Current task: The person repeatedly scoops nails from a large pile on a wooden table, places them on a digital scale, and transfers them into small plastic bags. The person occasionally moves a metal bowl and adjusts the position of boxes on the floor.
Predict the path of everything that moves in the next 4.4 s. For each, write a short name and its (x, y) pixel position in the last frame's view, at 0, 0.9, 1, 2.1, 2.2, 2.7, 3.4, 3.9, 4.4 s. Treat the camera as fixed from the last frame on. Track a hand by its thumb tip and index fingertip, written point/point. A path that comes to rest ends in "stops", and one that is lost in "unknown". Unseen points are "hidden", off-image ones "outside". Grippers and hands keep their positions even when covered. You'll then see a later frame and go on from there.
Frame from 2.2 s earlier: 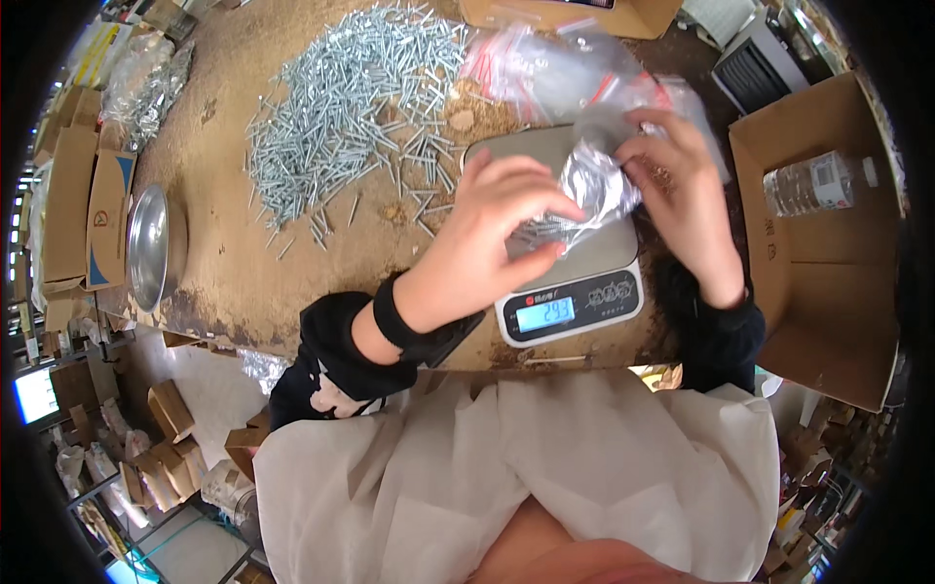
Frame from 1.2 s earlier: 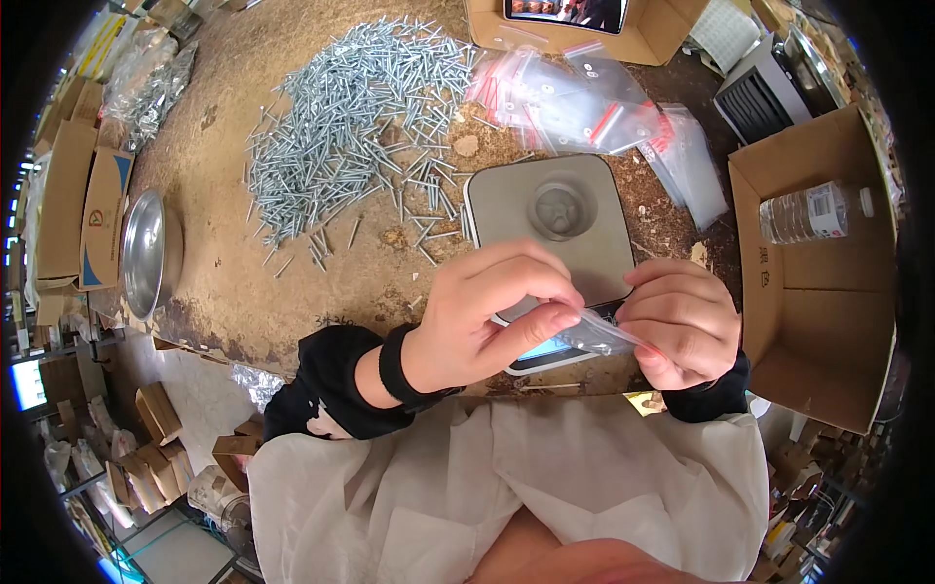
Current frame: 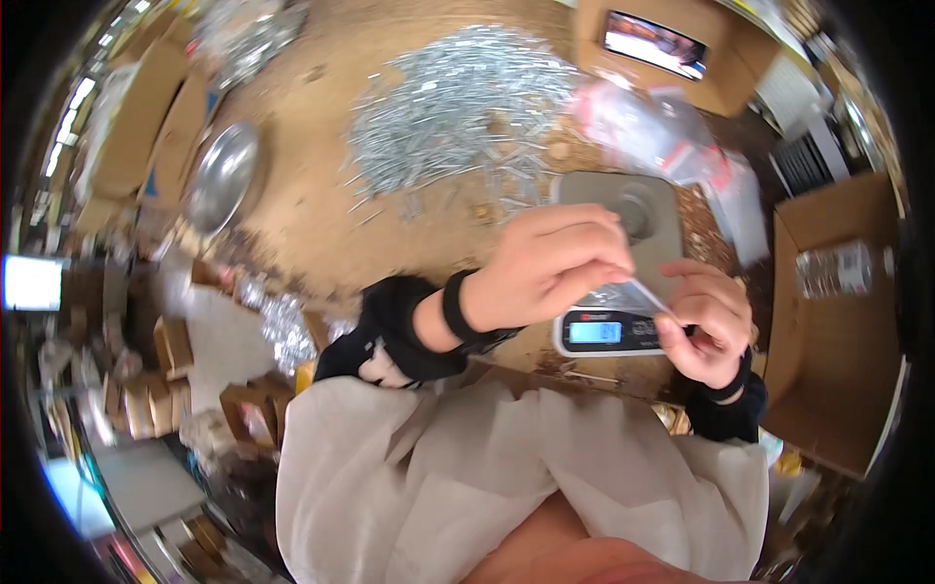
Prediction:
small clear plastic cup: (634, 213) (634, 213) (634, 213) (634, 213) (634, 213) (627, 233) (626, 242) (616, 251) (629, 248)
small clear zip bag: (637, 291) (226, 180) (233, 172) hidden hidden hidden hidden hidden hidden
handful of silver nails: hidden hidden hidden hidden hidden hidden (460, 141) (581, 202) (625, 250)
left hand: (617, 274)/(620, 270) (238, 173)/(235, 168) (244, 173)/(233, 162) (476, 183)/(479, 149) (475, 179)/(476, 149) (460, 174)/(463, 151) (469, 151)/(477, 139) (581, 214)/(584, 201) (608, 242)/(615, 234)
right hand: (655, 316)/(674, 319) (662, 297)/(685, 308) (663, 294)/(684, 298) (644, 285)/(667, 189) (640, 282)/(661, 185) (630, 270)/(635, 197) (623, 277)/(637, 215) (614, 284)/(632, 219) (625, 277)/(645, 219)

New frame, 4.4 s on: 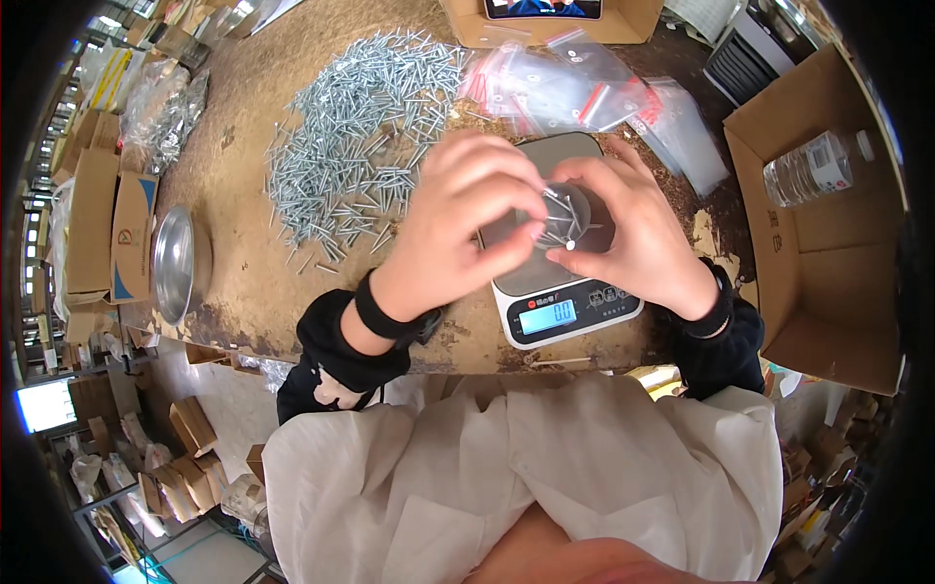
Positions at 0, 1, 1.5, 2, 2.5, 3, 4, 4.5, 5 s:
small clear plastic cup: (558, 218) (567, 196) (561, 208) (536, 221) stops
small clear zip bag: hidden hidden hidden hidden hidden (698, 93) (683, 79) (683, 81) (594, 222)
handful of silver nails: (557, 219) (568, 199) (560, 211) (535, 223) stops
few silver nails: hidden (386, 166) (389, 136) (539, 223) hidden hidden hidden hidden hidden
left hand: (524, 221)/(526, 211) (388, 172)/(382, 161) (414, 142)/(410, 133) (522, 212)/(528, 202) (380, 151)/(368, 131) (390, 165)/(385, 160) (406, 170)/(395, 165) (448, 156)/(435, 150) (527, 255)/(515, 154)
right hand: (561, 249)/(561, 182) (623, 176)/(626, 166) (579, 239)/(571, 172) (588, 230)/(573, 165) (698, 132)/(693, 113) (702, 113)/(703, 107) (690, 108)/(691, 102) (688, 109)/(689, 101) (662, 284)/(658, 272)

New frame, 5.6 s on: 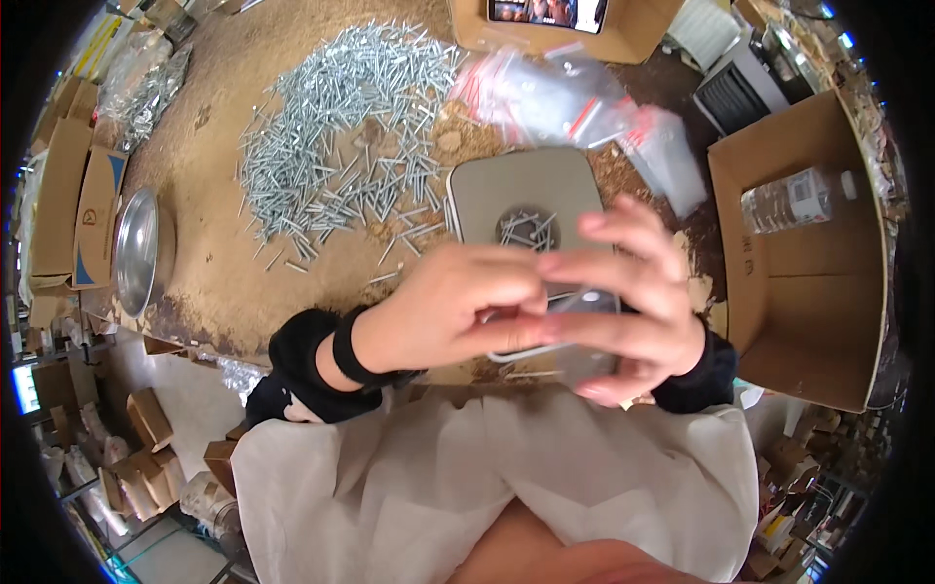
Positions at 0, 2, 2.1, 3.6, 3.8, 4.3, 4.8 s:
small clear plastic cup: (527, 231) (527, 231) (527, 231) (572, 252) (602, 267) (597, 309) (636, 225)
small clear zip bag: (581, 328) (504, 314) (493, 300) hidden (538, 260) (561, 299) (560, 295)
handful of silver nails: (527, 231) (527, 231) (527, 231) (575, 253) (600, 262) (561, 296) (555, 297)
left hand: (551, 336)/(519, 319) (525, 363)/(550, 292) (519, 345)/(536, 276) (576, 310)/(595, 226) (572, 305)/(586, 240) (582, 349)/(612, 272) (587, 346)/(592, 297)
right hand: (580, 377)/(564, 321) (554, 355)/(567, 339) (555, 350)/(569, 322) (558, 300)/(609, 171) (581, 307)/(638, 177) (582, 329)/(585, 185) (643, 251)/(652, 143)

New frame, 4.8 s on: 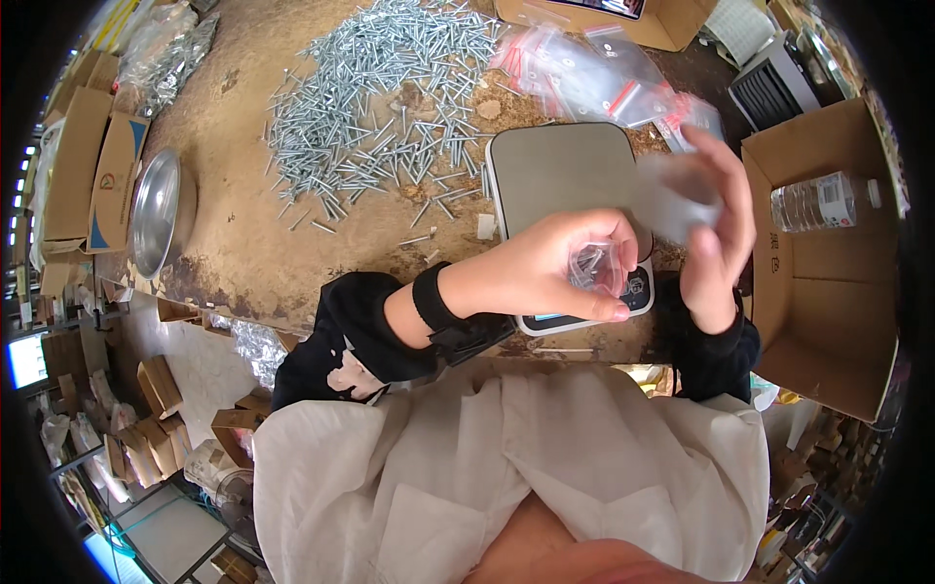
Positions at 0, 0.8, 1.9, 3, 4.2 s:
small clear plastic cup: (678, 199) (597, 174) stops
handful of silver nails: (592, 269) hidden (566, 289) hidden hidden
left hand: (620, 322)/(627, 273) (615, 296)/(625, 209) (558, 250)/(553, 252) (176, 213)/(174, 214) (455, 147)/(465, 102)
right hand: (685, 224)/(693, 123) (606, 276)/(626, 265) (631, 278)/(644, 275) (637, 221)/(651, 224) (638, 206)/(642, 205)

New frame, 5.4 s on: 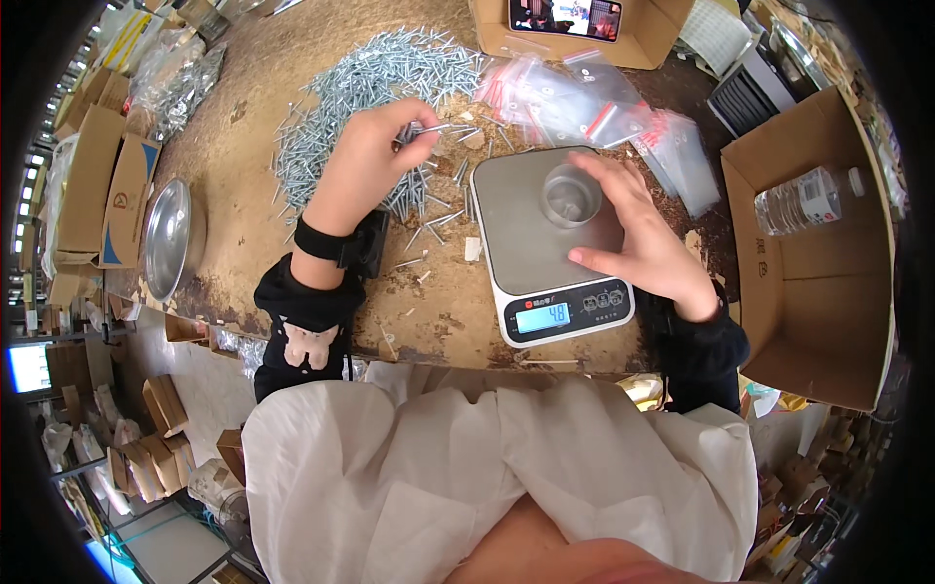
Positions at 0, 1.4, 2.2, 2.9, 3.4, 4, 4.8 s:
handful of silver nails: (416, 133) (546, 210) stops
left hand: (433, 138)/(430, 128) (541, 313)/(555, 276) (552, 260)/(548, 238) (541, 258)/(531, 246) (496, 150)/(496, 114) (411, 144)/(403, 126) (395, 116)/(392, 107)
right hand: (576, 252)/(573, 163) (610, 197)/(608, 147) (583, 228)/(574, 208) (584, 231)/(583, 215) (580, 241)/(576, 224) (680, 168)/(685, 139) (672, 165)/(677, 146)

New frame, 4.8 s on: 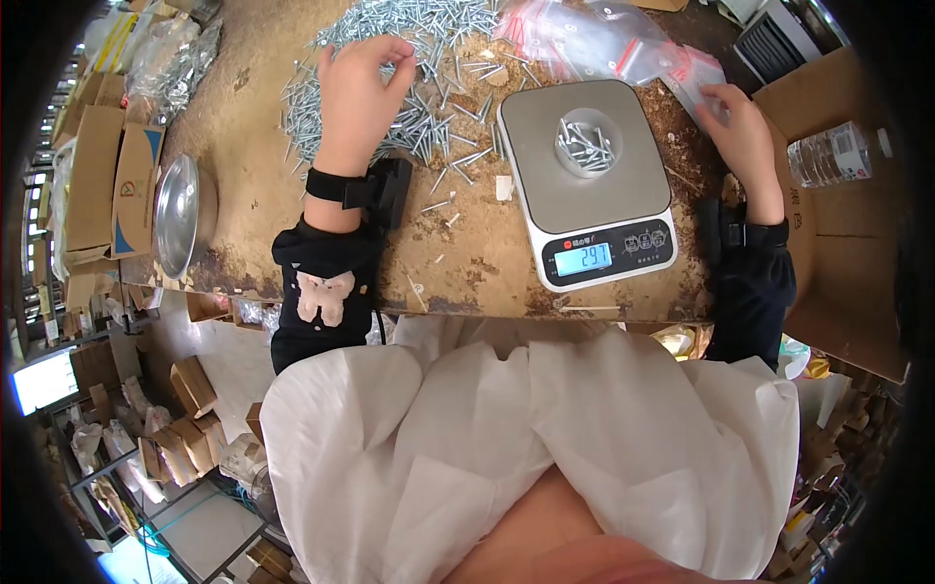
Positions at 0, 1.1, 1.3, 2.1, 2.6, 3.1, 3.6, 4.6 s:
small clear zip bag: hidden (701, 96) (702, 90) (646, 199) (639, 230) (618, 256) (616, 256) (593, 260)
single silver nail: hidden (433, 39) (588, 101) hidden hidden hidden hidden hidden
left hand: (409, 59)/(405, 50) (433, 46)/(427, 32) (561, 115)/(566, 86) (595, 217)/(593, 207) (622, 300)/(589, 268) (628, 253)/(608, 269) (615, 296)/(592, 305) (613, 279)/(637, 219)
right hand: (703, 108)/(706, 89) (701, 105)/(706, 100) (710, 90)/(713, 89) (693, 185)/(717, 203) (616, 255)/(627, 242) (617, 250)/(636, 266) (629, 272)/(636, 273) (626, 284)/(646, 280)

